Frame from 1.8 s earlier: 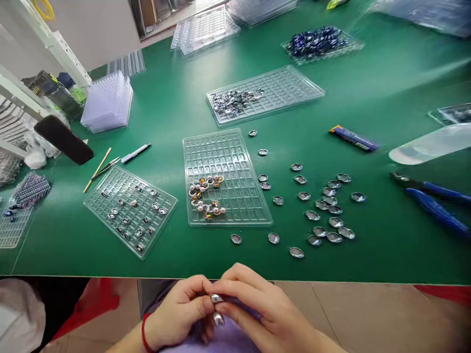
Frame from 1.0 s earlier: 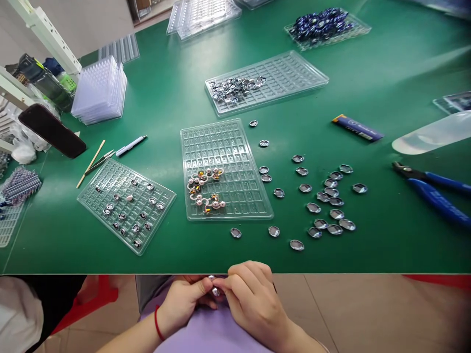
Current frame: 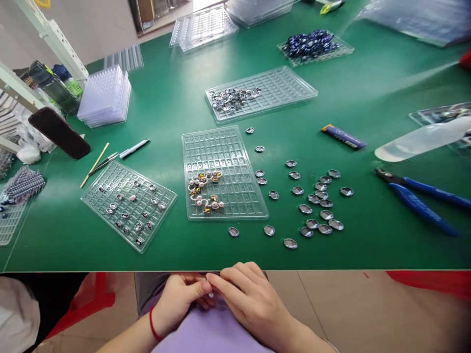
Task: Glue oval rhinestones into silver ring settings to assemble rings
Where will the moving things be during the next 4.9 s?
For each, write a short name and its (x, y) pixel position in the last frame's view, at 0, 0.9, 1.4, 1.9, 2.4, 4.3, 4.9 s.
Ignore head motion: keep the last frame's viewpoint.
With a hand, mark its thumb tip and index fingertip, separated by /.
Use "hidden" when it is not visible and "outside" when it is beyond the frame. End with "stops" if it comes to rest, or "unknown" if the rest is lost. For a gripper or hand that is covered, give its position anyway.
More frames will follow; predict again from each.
silver ring with pearl bead: (210, 290) (215, 283) (218, 281) (217, 281) (216, 282) hidden hidden
left hand: (214, 286)/(216, 293) (215, 273)/(224, 288) (220, 273)/(224, 285) (218, 272)/(221, 285) (217, 273)/(219, 283) (152, 281)/(163, 302) (150, 263)/(157, 263)
right hand: (220, 281)/(210, 279) (226, 277)/(227, 286) (227, 269)/(229, 288) (229, 269)/(230, 291) (228, 270)/(229, 288) (234, 208)/(215, 206) (190, 202)/(192, 206)

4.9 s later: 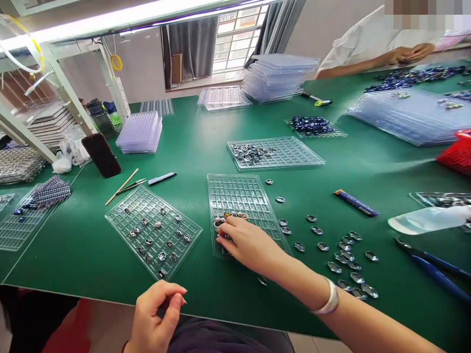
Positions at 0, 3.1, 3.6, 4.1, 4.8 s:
silver ring with pearl, green and amber stones: hidden (217, 296) (225, 319) (225, 319) (231, 317)
left hand: (180, 297)/(187, 298) (224, 309)/(221, 290) (237, 337)/(230, 311) (237, 333)/(224, 313) (244, 346)/(227, 328)

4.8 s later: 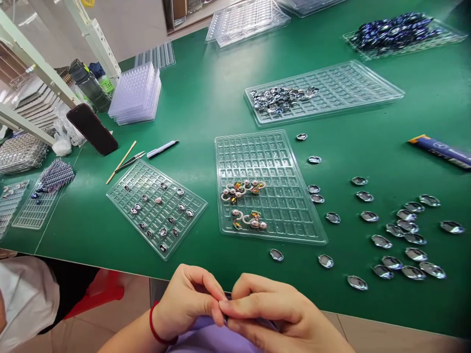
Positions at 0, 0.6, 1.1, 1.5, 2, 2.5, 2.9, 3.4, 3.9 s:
silver ring with pearl, green and amber stones: (225, 295) (230, 294) (233, 297) (236, 299) (240, 307) (242, 308) (255, 316) (275, 295) (251, 267)
left hand: (235, 325)/(221, 302) (230, 297)/(228, 284) (236, 304)/(230, 287) (232, 298)/(227, 281) (246, 306)/(237, 290) (243, 305)/(242, 293) (252, 310)/(256, 305) (278, 295)/(273, 282) (258, 267)/(249, 258)
right hand: (224, 315)/(216, 319) (249, 302)/(243, 306) (245, 298)/(229, 298) (259, 319)/(237, 316) (269, 323)/(242, 309) (259, 316)/(240, 315) (270, 318)/(259, 325) (303, 291)/(286, 283) (294, 255)/(280, 254)

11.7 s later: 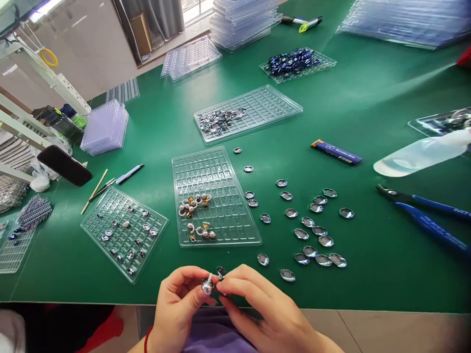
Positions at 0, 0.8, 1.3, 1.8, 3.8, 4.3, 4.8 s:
silver ring with pearl, green and amber stones: (208, 285) (159, 264) (159, 264) (159, 264) (159, 264) (159, 271) (174, 291)
oval rhinestone: (221, 276) (211, 286) (191, 283) (179, 294) (177, 287) (176, 287) hidden
blue-handled cutting pliers: (416, 208) (416, 208) (416, 208) (280, 275) hidden hidden hidden
left hand: (210, 289)/(207, 278) (210, 294)/(212, 281) (191, 292)/(193, 292) (178, 306)/(186, 299) (174, 292)/(181, 289) (162, 277)/(163, 279) (175, 304)/(172, 291)
right hand: (229, 297)/(217, 294) (227, 290)/(219, 289) (358, 224)/(370, 211) (264, 304)/(251, 261) unknown

